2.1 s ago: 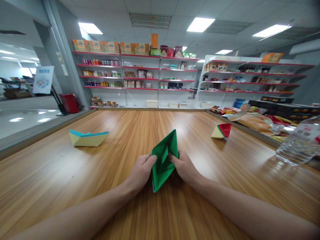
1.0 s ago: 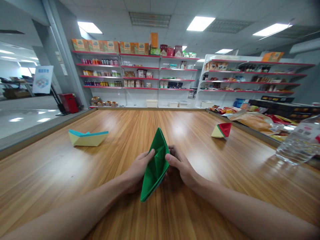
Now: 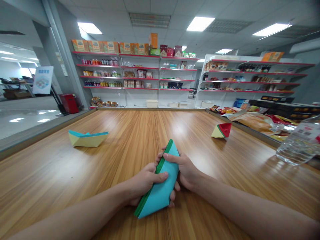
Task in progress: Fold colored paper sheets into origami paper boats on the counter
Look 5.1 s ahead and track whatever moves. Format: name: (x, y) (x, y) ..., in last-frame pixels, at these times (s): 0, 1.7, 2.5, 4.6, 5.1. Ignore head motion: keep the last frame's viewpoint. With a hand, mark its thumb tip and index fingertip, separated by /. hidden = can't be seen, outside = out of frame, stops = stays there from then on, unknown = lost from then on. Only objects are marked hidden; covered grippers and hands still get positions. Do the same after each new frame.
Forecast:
green and blue nested paper boats: (160, 181) (158, 148) hidden (202, 139) (202, 139)
yellow paper boat with blue rim: (89, 139) (89, 139) (89, 139) (112, 130) (111, 133)
light blue origami paper: (87, 133) (87, 133) (87, 133) (110, 122) (113, 124)
left hand: (172, 174)/(176, 178) (151, 145)/(154, 138) (180, 214)/(191, 188) (112, 137)/(109, 126) (115, 141)/(114, 132)

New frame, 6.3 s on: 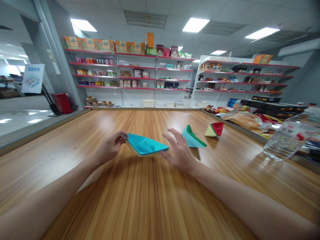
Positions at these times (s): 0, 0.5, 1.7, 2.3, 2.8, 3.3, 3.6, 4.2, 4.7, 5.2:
green and blue nested paper boats: (193, 138) (193, 138) (193, 138) (193, 138) (193, 138) (187, 133) (210, 144) (201, 140) stops
yellow paper boat with blue rim: (136, 149) (143, 148) (145, 168) (123, 139) (83, 139) stops
light blue origami paper: (146, 145) (150, 145) (153, 166) (160, 155) (157, 155) (149, 154) (148, 149) (151, 167) (150, 164) (151, 176)
left hand: (127, 138)/(128, 138) (150, 149)/(153, 149) (154, 162)/(156, 165) (129, 137)/(128, 138) (112, 136)/(107, 134) (150, 175)/(157, 160) (148, 165)/(148, 164) (158, 158)/(154, 152) (150, 155)/(155, 156) (156, 160)/(161, 153)
right hand: (163, 152)/(163, 137) (152, 161)/(158, 168) (156, 161)/(161, 171) (168, 146)/(170, 156) (164, 149)/(168, 157) (184, 140)/(185, 139) (187, 139)/(190, 138) (160, 156)/(154, 145) (162, 155)/(156, 146) (159, 152)/(161, 153)

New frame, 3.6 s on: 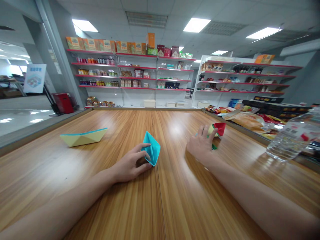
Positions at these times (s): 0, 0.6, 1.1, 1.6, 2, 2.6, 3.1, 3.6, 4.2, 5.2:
green and blue nested paper boats: (213, 144) (205, 140) stops
light blue origami paper: (151, 149) (156, 169) (155, 164) (156, 176) (155, 178) (153, 173) (153, 166) (157, 164) (153, 158) (162, 180)
left hand: (150, 165)/(150, 164) (161, 158)/(157, 152) (152, 154)/(157, 156) (159, 160)/(164, 153) (158, 158)/(164, 149) (156, 158)/(159, 148) (153, 157)/(157, 146) (152, 158)/(157, 146) (152, 155)/(147, 141) (153, 155)/(159, 151)
right hand: (189, 139)/(192, 137) (162, 156)/(156, 145) (164, 155)/(158, 146) (161, 151)/(163, 153) (164, 150)/(165, 154) (166, 150)/(164, 157) (174, 148)/(178, 153) (176, 143)/(176, 147) (160, 154)/(160, 162) (167, 150)/(164, 153)

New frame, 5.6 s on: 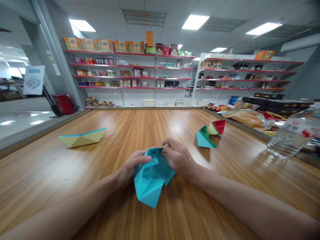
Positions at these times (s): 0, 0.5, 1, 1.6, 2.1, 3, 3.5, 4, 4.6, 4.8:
light blue origami paper: (152, 176) (148, 181) (148, 170) (147, 170) (148, 170) (149, 171) (149, 171) (147, 165) (148, 159) (148, 157)
left hand: (153, 158)/(160, 157) (149, 170)/(161, 161) (153, 159)/(160, 148) (149, 154)/(158, 151) (151, 155)/(157, 158) (150, 155)/(157, 158) (153, 156)/(157, 156) (148, 146)/(157, 157) (148, 145)/(154, 154) (149, 146)/(152, 147)
right hand: (162, 152)/(162, 155) (161, 156)/(161, 159) (165, 150)/(166, 152) (165, 147)/(166, 150) (165, 147)/(166, 150) (166, 143)/(166, 149) (168, 140)/(161, 140) (169, 140)/(166, 144) (167, 141)/(170, 136) (159, 152)/(158, 153)

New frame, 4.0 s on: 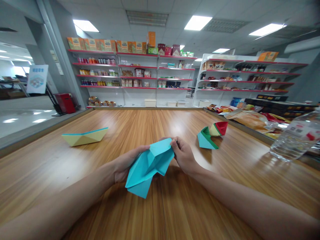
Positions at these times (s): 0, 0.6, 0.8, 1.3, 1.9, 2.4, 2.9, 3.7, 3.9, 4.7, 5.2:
light blue origami paper: (150, 165) (150, 159) (150, 157) (152, 159) (154, 156) (153, 155) (149, 157) (159, 163) (154, 167) (150, 149) (152, 145)
left hand: (150, 147)/(160, 157) (150, 146)/(157, 154) (152, 146)/(155, 147) (155, 152)/(155, 148) (158, 151)/(154, 145) (155, 152)/(152, 146) (153, 154)/(151, 149) (157, 157)/(159, 144) (155, 158)/(159, 149) (136, 144)/(143, 144) (141, 143)/(147, 145)
right hand: (172, 141)/(168, 145) (170, 142)/(173, 137) (162, 152)/(160, 154) (161, 152)/(164, 161) (164, 147)/(166, 155) (163, 149)/(161, 148) (161, 152)/(158, 152) (166, 159)/(156, 147) (164, 168)/(150, 154) (167, 150)/(166, 133) (169, 151)/(164, 134)

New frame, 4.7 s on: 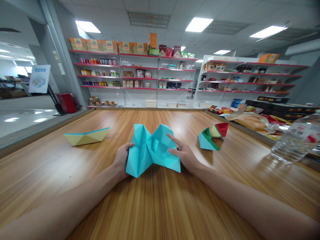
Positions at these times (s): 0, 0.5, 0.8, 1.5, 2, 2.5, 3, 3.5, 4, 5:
light blue origami paper: (152, 149) (154, 146) (156, 152) (155, 152) (153, 158) (152, 159) (152, 160) (159, 165) (160, 176) (166, 180)
left hand: (138, 144)/(145, 144) (143, 143)/(148, 145) (149, 150)/(153, 151) (141, 143)/(147, 148) (133, 141)/(142, 144) (133, 144)/(141, 145) (132, 144)/(141, 144) (144, 153)/(150, 149) (152, 162)/(156, 152) (159, 165)/(164, 155)
right hand: (169, 150)/(168, 134) (171, 151)/(166, 135) (170, 156)/(163, 143) (174, 152)/(168, 142) (173, 154)/(167, 145) (171, 154)/(165, 142) (173, 152)/(167, 140) (171, 148)/(170, 139) (170, 153)/(164, 147) (168, 153)/(162, 152)

